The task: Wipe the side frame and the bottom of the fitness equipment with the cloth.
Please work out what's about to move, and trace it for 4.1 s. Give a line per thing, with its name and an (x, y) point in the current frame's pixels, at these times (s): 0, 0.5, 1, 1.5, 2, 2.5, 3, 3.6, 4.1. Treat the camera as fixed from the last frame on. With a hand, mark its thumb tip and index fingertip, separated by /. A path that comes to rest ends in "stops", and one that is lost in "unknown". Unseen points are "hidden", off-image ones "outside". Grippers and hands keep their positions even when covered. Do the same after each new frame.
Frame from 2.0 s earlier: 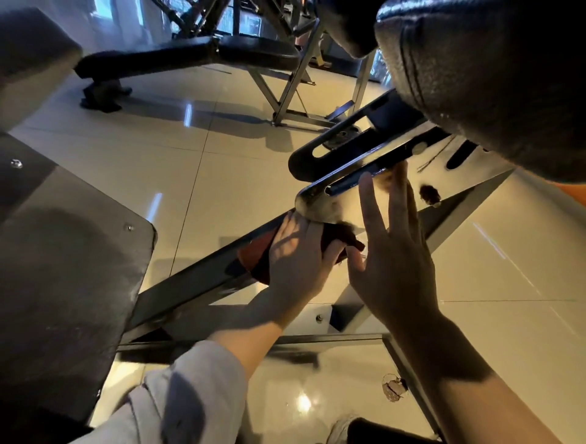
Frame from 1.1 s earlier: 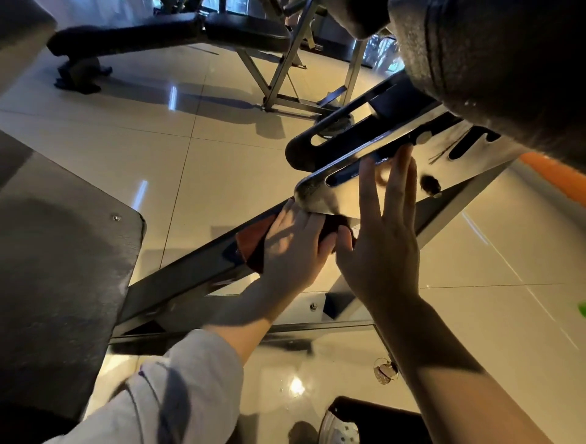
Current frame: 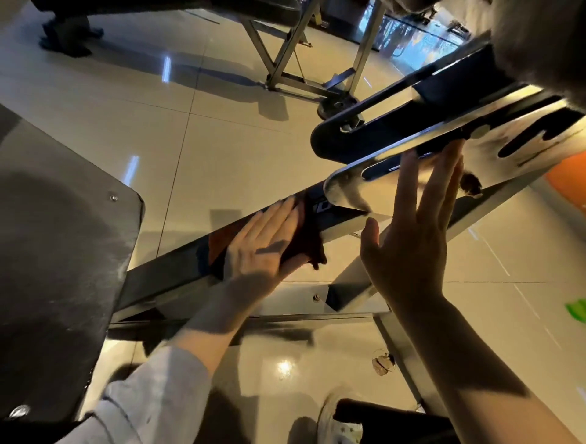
dark reddish-brown cloth: (267, 240) (233, 259) (296, 237) (241, 257) (297, 236) (236, 256) (297, 231) (271, 244) (284, 235)
left hand: (311, 246)/(293, 206) (272, 246)/(252, 219) (342, 222)/(318, 199) (277, 246)/(254, 219) (343, 230)/(329, 193) (275, 247)/(251, 216) (351, 228)/(324, 195) (320, 236)/(297, 197) (327, 236)/(310, 194)
right hand: (380, 210)/(417, 154) (373, 216)/(415, 147) (374, 215)/(406, 149) (374, 218)/(403, 153) (355, 220)/(396, 157) (363, 214)/(399, 157) (365, 216)/(395, 154) (361, 212)/(389, 153) (356, 208)/(392, 152)

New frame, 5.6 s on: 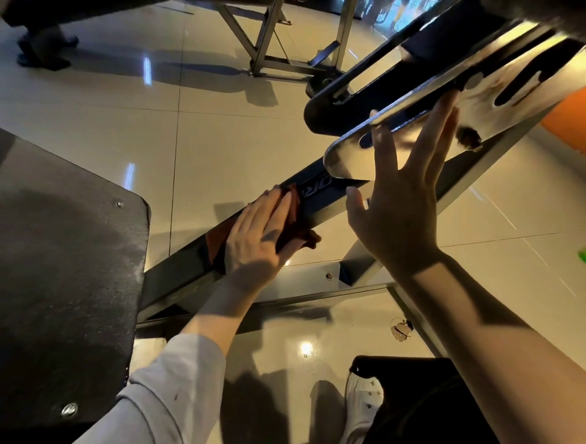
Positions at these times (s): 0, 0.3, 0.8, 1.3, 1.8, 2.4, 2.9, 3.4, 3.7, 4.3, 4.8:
dark reddish-brown cloth: (262, 233) (211, 263) (274, 224) (211, 265) (282, 219) (218, 256) (280, 223) (178, 283) (152, 294) (197, 269) (243, 239)
left hand: (301, 228)/(281, 192) (247, 258)/(219, 227) (311, 228)/(300, 183) (247, 261)/(221, 229) (322, 219)/(296, 178) (254, 254)/(227, 219) (316, 211)/(298, 182) (204, 290)/(188, 243) (171, 302)/(155, 258) (213, 283)/(204, 236) (267, 250)/(256, 208)
right hand: (360, 175)/(382, 122) (366, 177)/(382, 118) (379, 183)/(392, 116) (371, 178)/(392, 115) (364, 177)/(386, 120) (316, 236)/(343, 164) (322, 269)/(317, 200) (305, 274)/(288, 224) (301, 275)/(286, 220) (305, 275)/(286, 223) (297, 269)/(282, 217)

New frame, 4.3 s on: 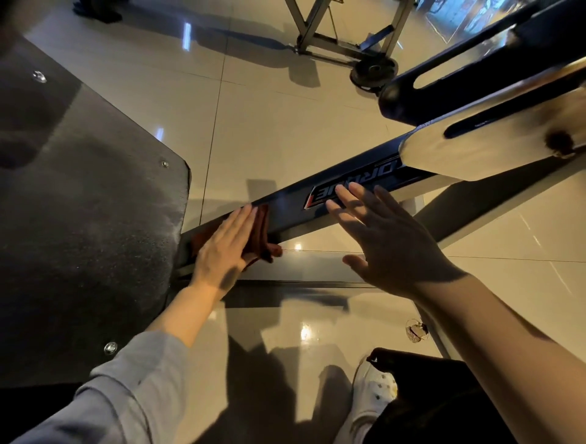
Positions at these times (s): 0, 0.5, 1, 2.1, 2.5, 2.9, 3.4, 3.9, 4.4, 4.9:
dark reddish-brown cloth: (236, 238) (288, 216) (193, 252) (199, 252) (245, 239) (194, 254) (249, 235) (207, 249) (281, 224) (209, 248)
left hand: (248, 254)/(248, 206) (309, 230)/(306, 186) (200, 266)/(199, 227) (201, 264)/(204, 222) (229, 266)/(257, 216) (197, 268)/(198, 227) (237, 257)/(254, 219) (217, 262)/(208, 228) (297, 239)/(297, 200) (216, 277)/(211, 234)

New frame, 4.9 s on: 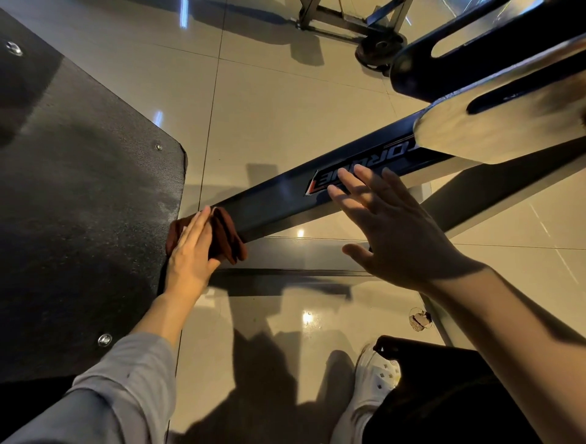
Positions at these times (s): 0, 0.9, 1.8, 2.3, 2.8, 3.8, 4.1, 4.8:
dark reddish-brown cloth: (206, 236) (205, 238) (337, 222) (363, 326) outside (16, 425) outside (32, 267)
left hand: (214, 266)/(208, 221) (204, 268)/(203, 227) (333, 205)/(327, 177) (345, 351)/(306, 166) (230, 358)/(251, 336) outside/(6, 322) outside outside
right hand: (343, 245)/(338, 190) (335, 246)/(330, 190) (351, 224)/(346, 195) (401, 291)/(368, 275) (346, 437)/(328, 401) (53, 322)/(33, 330) outside outside

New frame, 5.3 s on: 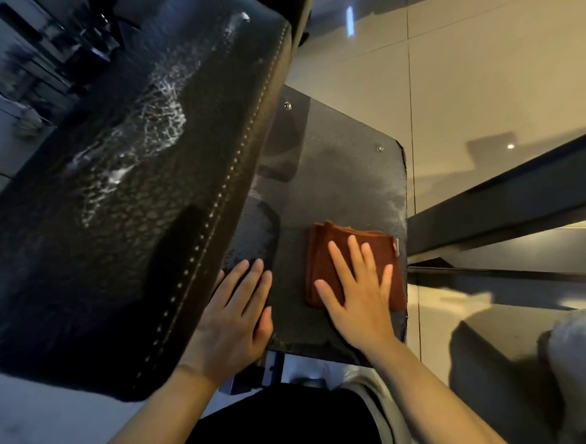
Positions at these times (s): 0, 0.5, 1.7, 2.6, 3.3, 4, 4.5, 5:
dark reddish-brown cloth: (354, 267) (320, 248) (379, 225) (375, 286) (364, 260) (372, 215) (319, 287) (348, 275)
right hand: (322, 280)/(331, 242) (268, 269)/(263, 228) (352, 228)/(362, 202) (346, 293)/(357, 262) (330, 255)/(349, 231) (340, 206)/(354, 186) (270, 318)/(273, 272) (317, 276)/(328, 245)

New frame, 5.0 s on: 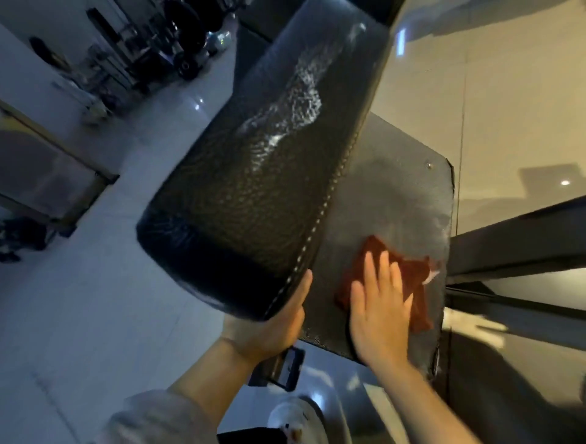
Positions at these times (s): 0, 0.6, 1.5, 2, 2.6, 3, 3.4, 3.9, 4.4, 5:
dark reddish-brown cloth: (389, 282) (364, 248) (415, 346) (333, 330) (376, 387) outside outside hidden outside outside
left hand: (295, 297)/(304, 264) (261, 381)/(265, 338) (246, 378)/(259, 332) (225, 369)/(236, 326) (249, 390)/(260, 346) (305, 423)/(300, 350) unknown
right hand: (359, 278)/(372, 250) (321, 247)/(328, 217) (386, 333)/(406, 309) (324, 396)/(300, 338) (402, 403)/(375, 377) outside/(312, 417) outside/(299, 417) unknown

